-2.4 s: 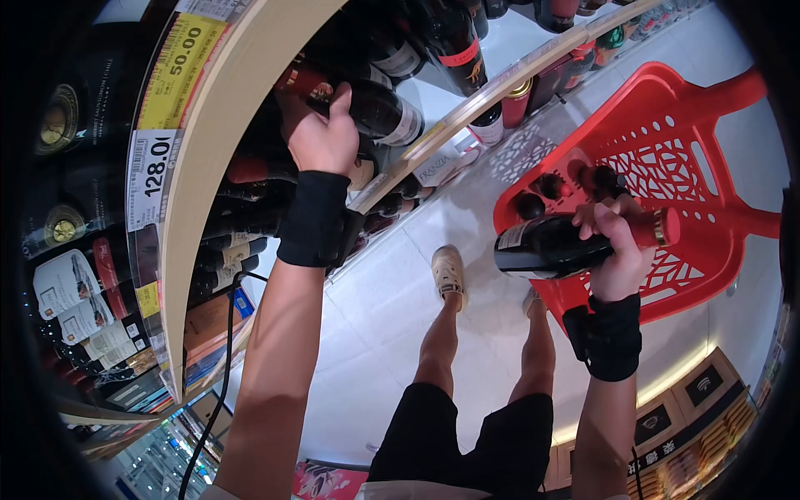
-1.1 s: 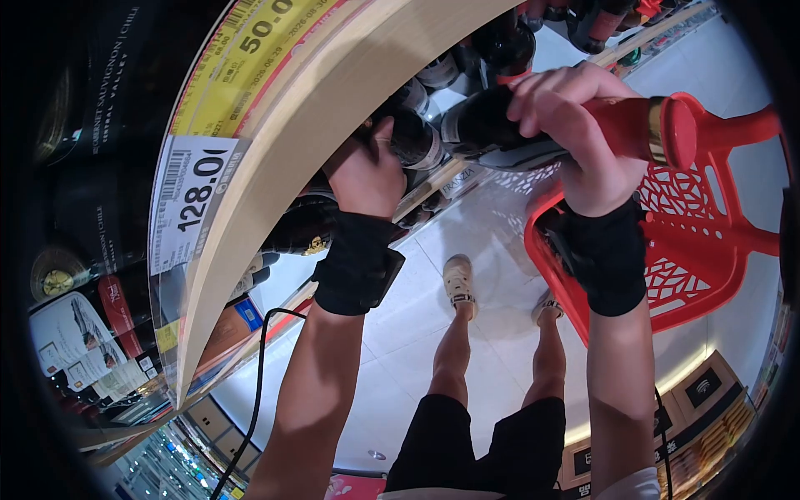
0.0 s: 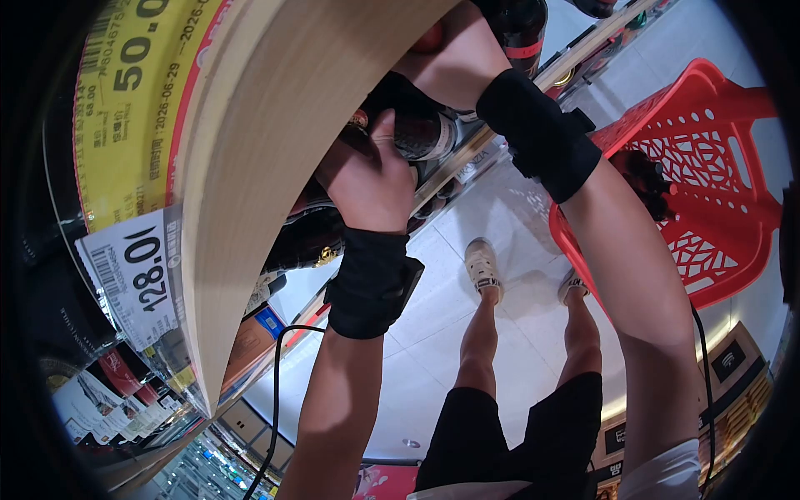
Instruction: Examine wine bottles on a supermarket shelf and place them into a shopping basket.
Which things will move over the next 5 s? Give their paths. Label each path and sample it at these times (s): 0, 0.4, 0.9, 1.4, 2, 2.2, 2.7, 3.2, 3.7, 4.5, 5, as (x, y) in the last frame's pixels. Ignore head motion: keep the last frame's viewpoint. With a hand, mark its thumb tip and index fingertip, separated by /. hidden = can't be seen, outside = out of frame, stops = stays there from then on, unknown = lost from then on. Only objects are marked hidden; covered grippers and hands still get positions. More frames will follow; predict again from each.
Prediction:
dark wine bottle with red-and-gold neck foil and white estate label: (406, 94) (401, 88) (448, 68) (445, 69) (432, 66) (436, 69) (447, 75) stops
left hand: (385, 117)/(319, 100) (384, 117)/(317, 104) (393, 112)/(321, 95) (388, 114)/(311, 98) (393, 111)/(321, 95) (389, 111)/(313, 97) (379, 114)/(302, 106) (370, 116)/(303, 102) (465, 183)/(395, 167) (583, 290)/(579, 285) (553, 271)/(553, 275)
right hand: (391, 50)/(375, 29) (369, 53)/(372, 23) (500, 138)/(518, 105) (469, 118)/(493, 72) (459, 116)/(485, 76) (476, 119)/(494, 82) (567, 217)/(569, 207) (600, 265)/(596, 267) (626, 287)/(621, 286) (638, 282)/(635, 283) (625, 234)/(628, 224)

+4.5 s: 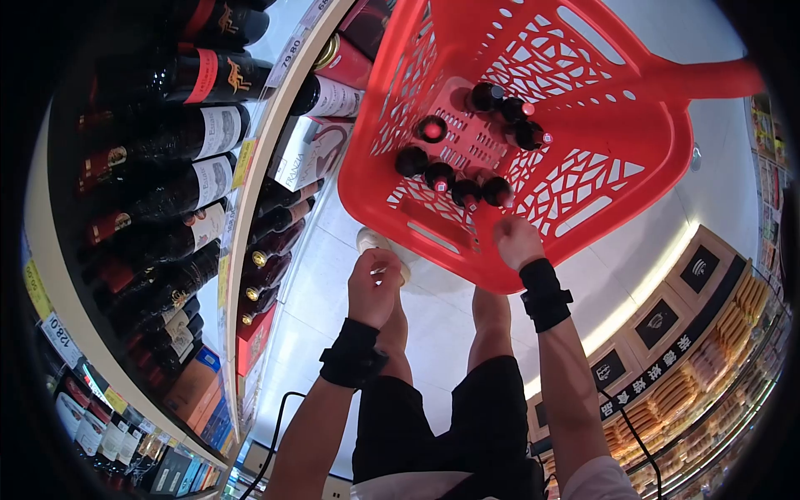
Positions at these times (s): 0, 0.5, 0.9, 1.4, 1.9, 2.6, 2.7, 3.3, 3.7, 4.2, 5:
dark wine bottle with bright red cap and cream crest label: (431, 130) (431, 130) (431, 130) (428, 130) (454, 133) (627, 207) (705, 271) hidden hidden hidden hidden
left hand: (396, 263)/(392, 258) (359, 252)/(365, 255) (355, 242)/(360, 243) (386, 227)/(391, 222) (384, 231)/(387, 221) (448, 402)/(442, 383) (489, 459)/(485, 441) unknown
right hand: (498, 229)/(499, 230) (465, 180)/(470, 168) (436, 148)/(438, 114) (425, 140)/(425, 118) (452, 125)/(466, 119) (712, 194)/(699, 155) unknown

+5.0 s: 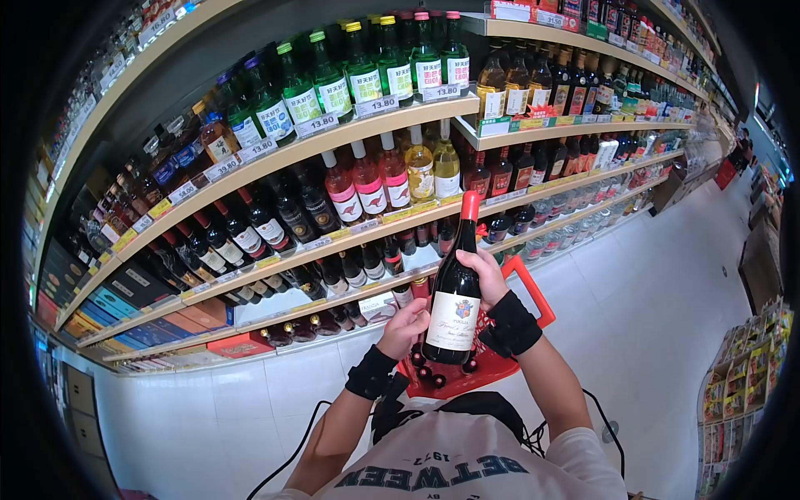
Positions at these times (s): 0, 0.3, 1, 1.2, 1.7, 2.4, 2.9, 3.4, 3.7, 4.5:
left hand: (428, 311)/(438, 302) (434, 312)/(440, 300) (428, 309)/(442, 296) (427, 309)/(442, 298) (423, 321)/(420, 316) (431, 320)/(435, 310) (448, 335)/(432, 302) (439, 337)/(433, 302) (408, 334)/(450, 316) (423, 322)/(434, 304)
right hand: (459, 251)/(454, 253) (464, 246)/(458, 247) (461, 256)/(453, 250) (461, 258)/(456, 253) (471, 256)/(467, 254) (474, 263)/(460, 255) (462, 260)/(464, 256) (472, 253)/(459, 253) (460, 250)/(442, 238) (454, 237)/(451, 238)

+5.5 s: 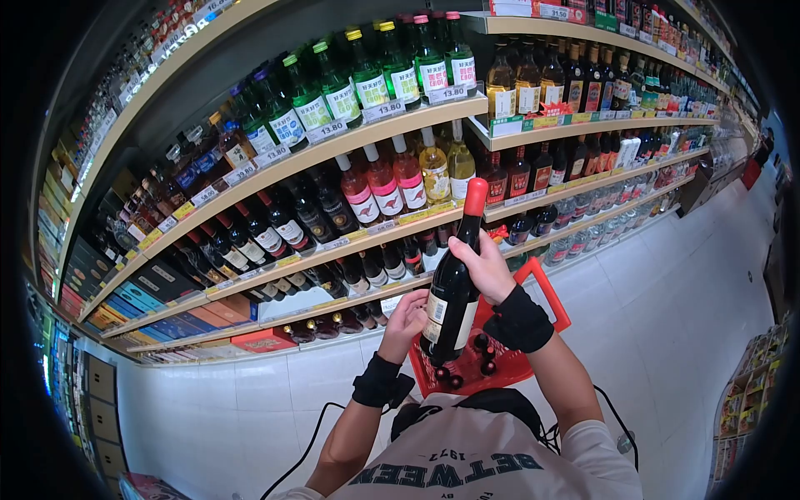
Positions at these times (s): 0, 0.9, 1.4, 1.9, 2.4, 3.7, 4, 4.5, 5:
dark wine bottle with bright red cap and cream crest label: (454, 285) (448, 296) (450, 287) (450, 300) (458, 307) (291, 364) (275, 357) (296, 333) (333, 330)
left hand: (427, 311)/(429, 292) (416, 311)/(447, 306) (433, 328)/(427, 282) (459, 331)/(431, 285) (458, 350)/(440, 306) (292, 386)/(295, 350) (283, 389)/(284, 354) (300, 363)/(291, 335) (335, 357)/(325, 334)
right hand: (453, 238)/(456, 241) (454, 242)/(447, 242) (450, 255)/(450, 240) (443, 293)/(447, 288) (456, 265)/(463, 277) (286, 331)/(291, 341) (262, 333)/(269, 340) (287, 305)/(291, 311) (329, 304)/(337, 313)

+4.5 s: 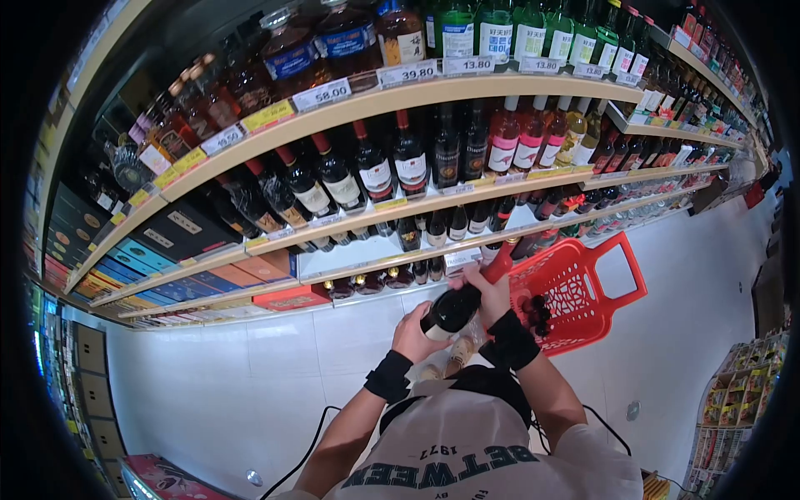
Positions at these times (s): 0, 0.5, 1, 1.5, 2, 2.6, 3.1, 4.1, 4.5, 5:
dark wine bottle with red-and-gold neck foil and white estate label: (436, 229) (436, 229) (436, 229) (436, 229) (436, 229) (436, 229) (436, 229) (453, 216) stops
dark wine bottle with bright red cap and cream crest label: (460, 304) (476, 295) (463, 312) (453, 304) (465, 277) (459, 272) (475, 270) (492, 274) stops
left hand: (450, 341)/(431, 305) (469, 326)/(451, 299) (451, 338)/(443, 314) (446, 329)/(437, 307) (413, 249)/(399, 241) (414, 242)/(397, 235) (463, 233)/(453, 212) (465, 209)/(458, 196) stops
right hand: (465, 268)/(470, 276) (479, 264)/(492, 275) (472, 290)/(478, 296) (459, 285)/(464, 291) (478, 268)/(481, 276) (471, 264)/(473, 271) (480, 265)/(482, 271) (495, 269)/(497, 276) stops

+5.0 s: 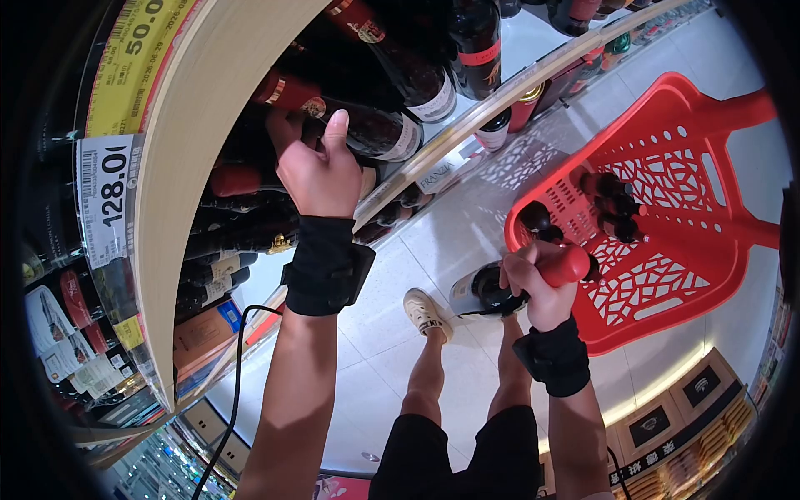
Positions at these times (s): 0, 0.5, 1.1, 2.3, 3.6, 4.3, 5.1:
dark wine bottle with bright red cap and cream crest label: (504, 284) (484, 290) (461, 304) (485, 302) (565, 231) (560, 242) (438, 281)
left hand: (344, 112)/(295, 96) (347, 115)/(302, 105) (296, 217)/(238, 210) (312, 257)/(253, 247) (406, 99)/(394, 37) (391, 65)/(378, 15) (295, 256)/(253, 254)
right hand: (511, 260)/(525, 282) (506, 266)/(518, 285) (489, 277)/(506, 299) (497, 277)/(511, 298) (579, 211)/(593, 228) (571, 220)/(586, 239) (482, 236)/(502, 268)

